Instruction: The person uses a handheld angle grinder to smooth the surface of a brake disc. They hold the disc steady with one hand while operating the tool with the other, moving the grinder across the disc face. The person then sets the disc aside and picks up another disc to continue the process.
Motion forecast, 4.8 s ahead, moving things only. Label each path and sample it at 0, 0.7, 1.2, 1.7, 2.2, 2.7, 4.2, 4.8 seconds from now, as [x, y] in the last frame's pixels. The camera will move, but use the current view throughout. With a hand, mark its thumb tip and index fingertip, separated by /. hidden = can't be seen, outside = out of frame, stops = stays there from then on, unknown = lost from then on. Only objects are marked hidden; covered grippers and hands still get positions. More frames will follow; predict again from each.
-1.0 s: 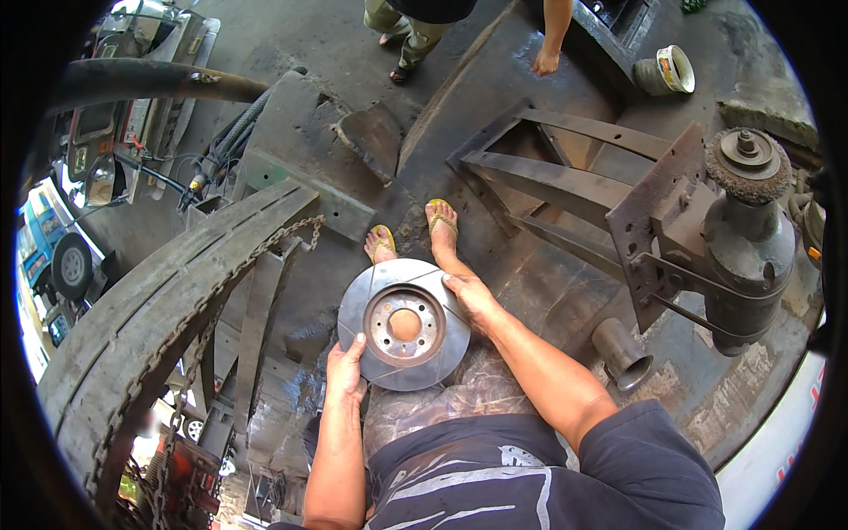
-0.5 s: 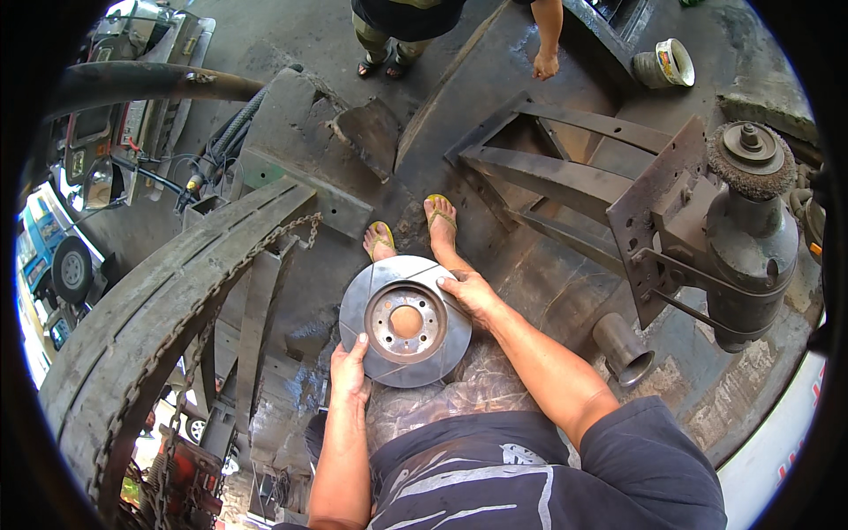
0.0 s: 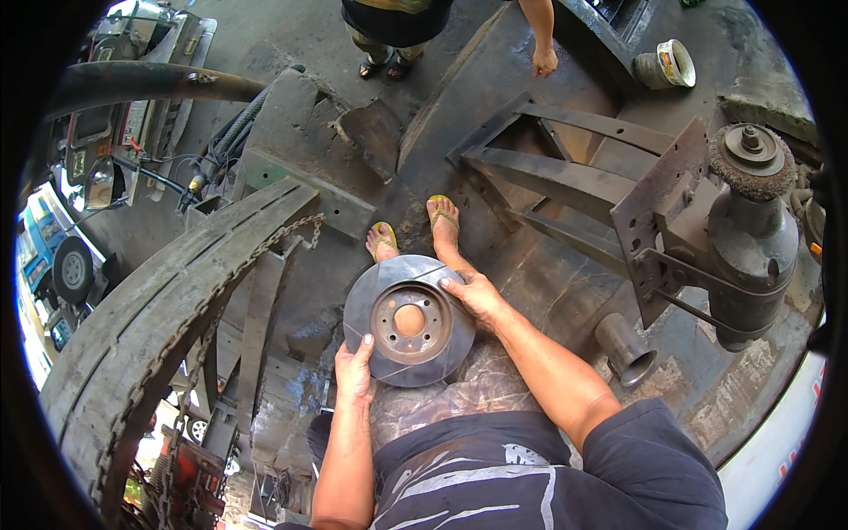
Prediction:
slotted steel brake disc: [409, 321] [405, 323] [405, 322] [405, 325] [405, 327] [401, 331] [399, 364] [401, 377]
right hand: [442, 282]/[441, 279] [446, 282]/[437, 279] [442, 276]/[442, 281] [444, 281]/[443, 287] [466, 260]/[450, 284] [468, 261]/[441, 291] [426, 302]/[418, 280] [415, 361]/[411, 325]

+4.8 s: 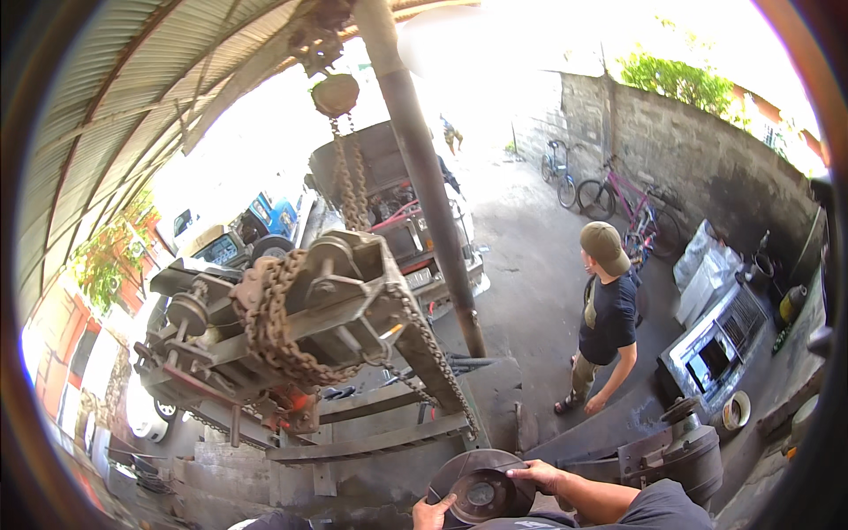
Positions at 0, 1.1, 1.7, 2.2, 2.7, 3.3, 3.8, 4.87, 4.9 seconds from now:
slotted steel brake disc: [481, 490] [389, 526] [446, 468] [390, 483] outside outside outside outside outside
left hand: [451, 497]/[442, 493] outside outside outside outside outside outside stops
right hand: [506, 475]/[506, 475] [395, 516]/[379, 515] [461, 467]/[447, 451] [399, 477]/[389, 466] outside outside outside outside outside

